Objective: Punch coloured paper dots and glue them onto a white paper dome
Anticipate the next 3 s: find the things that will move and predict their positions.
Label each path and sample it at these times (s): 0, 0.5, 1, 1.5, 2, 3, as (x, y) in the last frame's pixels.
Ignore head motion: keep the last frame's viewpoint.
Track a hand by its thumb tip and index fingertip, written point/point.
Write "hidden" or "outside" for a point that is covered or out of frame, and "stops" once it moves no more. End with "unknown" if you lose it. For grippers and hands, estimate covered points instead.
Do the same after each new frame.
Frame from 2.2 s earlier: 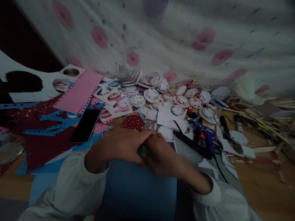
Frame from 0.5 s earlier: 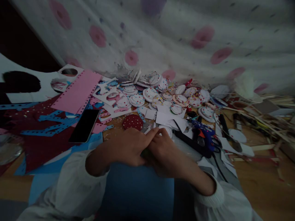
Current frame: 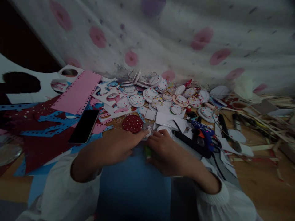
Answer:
small green paper punch: (147, 152) (148, 154) (147, 154) (148, 151) (162, 149) (163, 148)
blue paper sheet with punched edge: (137, 188) (135, 187) (137, 189) (139, 189) (132, 201) (146, 220)
right hand: (146, 160)/(147, 153) (148, 160)/(148, 155) (148, 156)/(146, 150) (149, 156)/(145, 149) (160, 155)/(156, 152) (165, 139)/(151, 152)

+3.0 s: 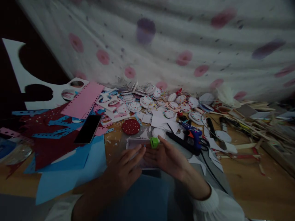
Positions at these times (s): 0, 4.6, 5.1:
small green paper punch: (155, 142) (200, 172) (191, 165)
blue paper sheet with punched edge: (141, 198) (75, 97) (75, 97)
pink paper sheet with punched rows: (83, 100) (116, 180) (133, 181)
right hand: (157, 135)/(145, 145) (189, 170)/(186, 159) (181, 165)/(174, 158)

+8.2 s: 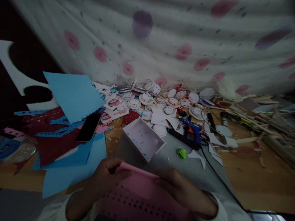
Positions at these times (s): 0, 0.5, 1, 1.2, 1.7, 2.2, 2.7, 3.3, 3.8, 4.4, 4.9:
small green paper punch: (182, 153) (182, 153) (182, 153) (182, 153) (182, 153) (182, 153) (182, 153) (182, 153) (182, 153) (204, 177) (183, 167)
pink paper sheet with punched rows: (141, 195) (145, 199) (143, 190) (140, 191) (138, 197) (139, 191) (142, 197) (156, 189) (163, 191) (164, 184) (155, 177)
shallow white box tray: (144, 140) (144, 140) (144, 140) (144, 140) (144, 140) (144, 140) (144, 140) (144, 140) (141, 150) (146, 143) (146, 143)
left hand: (130, 171)/(125, 175) (135, 178)/(133, 173) (113, 154)/(111, 161) (114, 157)/(115, 164) (135, 175)/(139, 177) (111, 156)/(111, 160) (117, 172)/(121, 170) (118, 152)/(121, 157) (125, 160)/(129, 165) (134, 154)/(135, 159) (131, 145)/(130, 150)
right hand: (155, 179)/(159, 194) (152, 184)/(161, 193) (162, 178)/(175, 189) (164, 185)/(174, 198) (145, 187)/(149, 202) (153, 179)/(170, 190) (170, 184)/(170, 196) (194, 184)/(202, 205) (182, 154)/(177, 151) (201, 182)/(194, 172) (180, 171)/(176, 167)

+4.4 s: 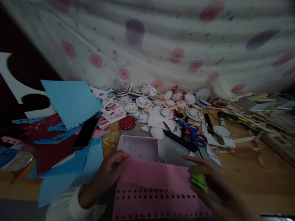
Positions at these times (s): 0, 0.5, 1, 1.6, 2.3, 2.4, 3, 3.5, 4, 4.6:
small green paper punch: (199, 181) (179, 170) (141, 136) (132, 138) (130, 143) (130, 142) (130, 142) (132, 142) (133, 147) (140, 154)
pink paper sheet with punched rows: (159, 189) (150, 182) (149, 174) (140, 169) (141, 171) (141, 170) (141, 171) (141, 171) (141, 172) (142, 185)
left hand: (129, 159)/(130, 164) (126, 150)/(125, 155) (133, 149)/(133, 150) (128, 146)/(124, 153) (127, 145)/(123, 151) (128, 145)/(123, 151) (128, 145)/(124, 150) (129, 144)/(125, 150) (128, 143)/(125, 149) (134, 153)/(132, 156)
right hand: (196, 186)/(189, 175) (175, 175)/(172, 171) (141, 142)/(136, 135) (131, 139)/(128, 139) (129, 142)/(133, 141) (128, 143)/(133, 141) (128, 143)/(135, 142) (128, 147)/(132, 143) (127, 151)/(133, 154) (135, 161)/(141, 161)

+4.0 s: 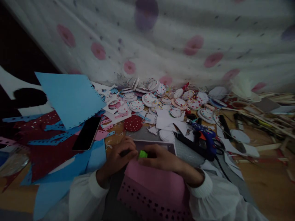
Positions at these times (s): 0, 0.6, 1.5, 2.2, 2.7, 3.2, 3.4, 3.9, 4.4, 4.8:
small green paper punch: (143, 155) (151, 164) (149, 160) (149, 162) (146, 163) (140, 162) (140, 162) (151, 152) (151, 152) (152, 157)
pink paper sheet with punched rows: (154, 190) (157, 207) (160, 202) (160, 205) (159, 206) (154, 204) (154, 204) (159, 198) stops
left hand: (138, 150)/(133, 157) (145, 164)/(142, 166) (145, 164)/(140, 171) (145, 165)/(138, 171) (147, 185)/(148, 154) unknown
right hand: (137, 162)/(142, 163) (146, 173)/(152, 173) (146, 173)/(146, 164) (148, 170)/(147, 166) (144, 171)/(138, 160) (139, 171)/(135, 163) (139, 170)/(131, 164) (146, 158)/(147, 158) (147, 156)/(149, 159) (147, 164)/(150, 164)

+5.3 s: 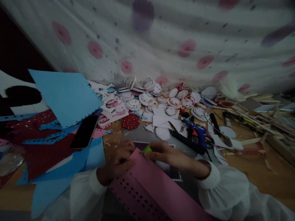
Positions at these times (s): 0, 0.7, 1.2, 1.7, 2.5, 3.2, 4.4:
small green paper punch: (147, 151) (146, 157) (146, 157) (147, 157) (149, 165) (148, 162) (151, 159)
pink paper sheet with punched rows: (152, 189) (149, 192) (150, 192) (150, 194) (161, 214) (159, 207) (158, 203)
left hand: (137, 161)/(133, 168) (138, 160)/(130, 169) (138, 160)/(130, 169) (140, 166)/(139, 162) (156, 182)/(146, 166) (153, 183)/(141, 169) (140, 166)/(137, 171)
right hand: (144, 155)/(148, 160) (142, 166)/(145, 162) (144, 167)/(146, 162) (146, 165)/(147, 162) (151, 173)/(146, 170) (150, 170)/(147, 164) (147, 168)/(150, 167)

